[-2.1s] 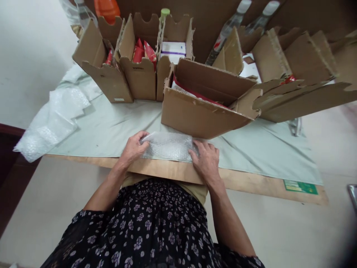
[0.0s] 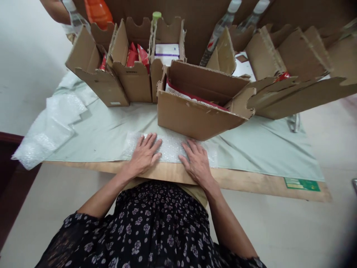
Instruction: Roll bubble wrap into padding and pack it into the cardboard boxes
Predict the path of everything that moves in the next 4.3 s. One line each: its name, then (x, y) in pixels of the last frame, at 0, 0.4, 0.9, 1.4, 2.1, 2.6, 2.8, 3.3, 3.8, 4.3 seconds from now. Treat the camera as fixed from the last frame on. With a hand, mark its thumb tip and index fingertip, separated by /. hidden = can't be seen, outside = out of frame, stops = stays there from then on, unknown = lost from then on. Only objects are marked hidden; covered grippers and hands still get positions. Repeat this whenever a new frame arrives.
clear bubble wrap strip: (171, 148) (178, 150) (167, 152) (136, 152) (147, 145) (147, 144) (143, 146) (142, 144) (147, 148) (149, 152)
left hand: (160, 153)/(163, 141) (139, 140)/(144, 131) (132, 145)/(136, 145) (123, 161)/(126, 155) (134, 164)/(131, 170) (133, 161)/(133, 161) (133, 173)/(133, 160) (134, 158)/(136, 152) (138, 156)/(141, 151) (142, 158)/(143, 151)
right hand: (179, 154)/(179, 143) (218, 152)/(222, 145) (203, 155)/(202, 154) (143, 123)/(135, 109) (152, 165)/(149, 164) (146, 176)/(141, 169) (147, 172)/(141, 169) (147, 170)/(141, 165) (151, 164)/(147, 157) (158, 162)/(154, 153)

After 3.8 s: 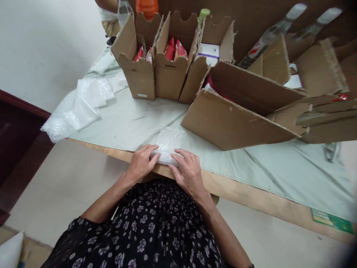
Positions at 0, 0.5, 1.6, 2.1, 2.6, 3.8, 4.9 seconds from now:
clear bubble wrap strip: (168, 147) (170, 150) (187, 158) (262, 137) outside (235, 86) (263, 71)
left hand: (157, 153)/(160, 148) (161, 155)/(162, 148) (183, 166)/(184, 156) (175, 156)/(180, 154) (174, 155)/(179, 154) (175, 154)/(181, 155) (176, 154)/(182, 155)
right hand: (170, 163)/(168, 155) (178, 162)/(175, 153) (180, 166)/(181, 152) (244, 143)/(249, 137) (350, 109)/outside (249, 91)/(241, 96) (279, 77)/(261, 87)

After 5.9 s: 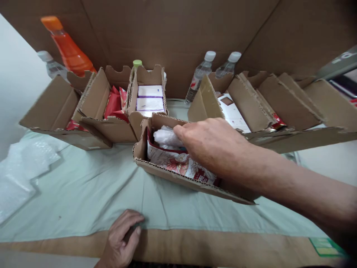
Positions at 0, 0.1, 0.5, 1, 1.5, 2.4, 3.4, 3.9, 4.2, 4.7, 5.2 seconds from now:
clear bubble wrap strip: (167, 137) (166, 137) (166, 142) (178, 106) stops
cardboard box with red and white snack bags: (189, 165) (189, 165) (189, 165) (189, 165) (187, 161) (170, 191) (190, 175) (199, 167) (190, 160) (190, 131) (189, 116)
left hand: (137, 225)/(145, 221) (137, 225)/(145, 221) (137, 224)/(144, 223) (137, 224)/(144, 221) (154, 175)/(150, 152) (153, 249)/(132, 208) (170, 253)/(177, 234) (174, 201)/(166, 172) (175, 193)/(166, 170) (180, 159)/(173, 146) (180, 164)/(175, 148)
right hand: (178, 142)/(176, 142) (178, 142)/(176, 143) (181, 147)/(178, 151) (227, 153)/(212, 146) (201, 195)/(206, 173) (221, 193)/(202, 159) unknown

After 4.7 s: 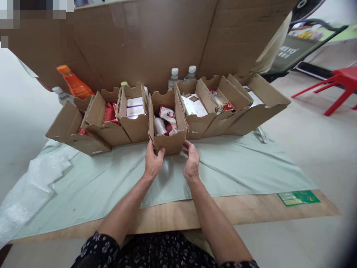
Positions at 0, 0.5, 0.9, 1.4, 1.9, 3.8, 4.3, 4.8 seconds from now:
cardboard box with red and white snack bags: (167, 124) (166, 114) (166, 110) (159, 105) stops
cardboard box with white and purple packs: (134, 113) (134, 113) (134, 113) (134, 113) (132, 113) (175, 143) hidden hidden
clear bubble wrap strip: (21, 210) (21, 210) (21, 210) (21, 210) (21, 210) (21, 210) (16, 209) (13, 207)
left hand: (164, 146)/(158, 138) (166, 152)/(160, 140) (169, 145)/(167, 133) (173, 184)/(178, 172) (147, 176)/(152, 174) (63, 183)/(53, 173) (61, 181)/(52, 172) (33, 200)/(36, 195)
right hand: (192, 145)/(182, 140) (184, 146)/(181, 143) (183, 146)/(179, 144) (178, 147)/(175, 146) (139, 122)/(134, 112) (184, 169)/(189, 160) unknown

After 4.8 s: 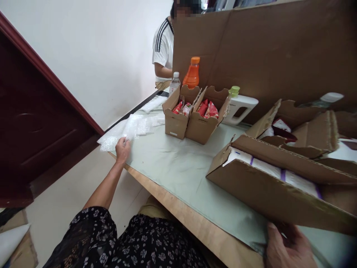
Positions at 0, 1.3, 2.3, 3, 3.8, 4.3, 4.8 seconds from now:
clear bubble wrap strip: (117, 137) (189, 185) (199, 216) (185, 222) (186, 222) (188, 222) (192, 221)
left hand: (128, 141)/(129, 139) (203, 212)/(212, 211) (190, 206)/(193, 200) (206, 212)/(207, 202) (211, 200)/(209, 202) (209, 205)/(206, 203) (211, 206)/(207, 202)

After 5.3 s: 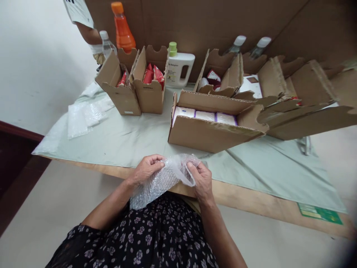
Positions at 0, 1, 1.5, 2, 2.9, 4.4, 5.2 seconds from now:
clear bubble wrap strip: (165, 177) (164, 168) (164, 172) (176, 168) (193, 168) (181, 168) (162, 164)
left hand: (168, 164)/(167, 162) (160, 153)/(158, 153) (160, 161)/(160, 158) (151, 153)/(154, 150) (155, 163)/(161, 156) (175, 178)/(182, 174) (156, 160)/(158, 149)
right hand: (188, 162)/(184, 161) (184, 184)/(201, 151) (190, 170)/(189, 163) (212, 172)/(212, 174) (222, 174)/(226, 170) (215, 173)/(219, 166) (179, 164)/(178, 159)

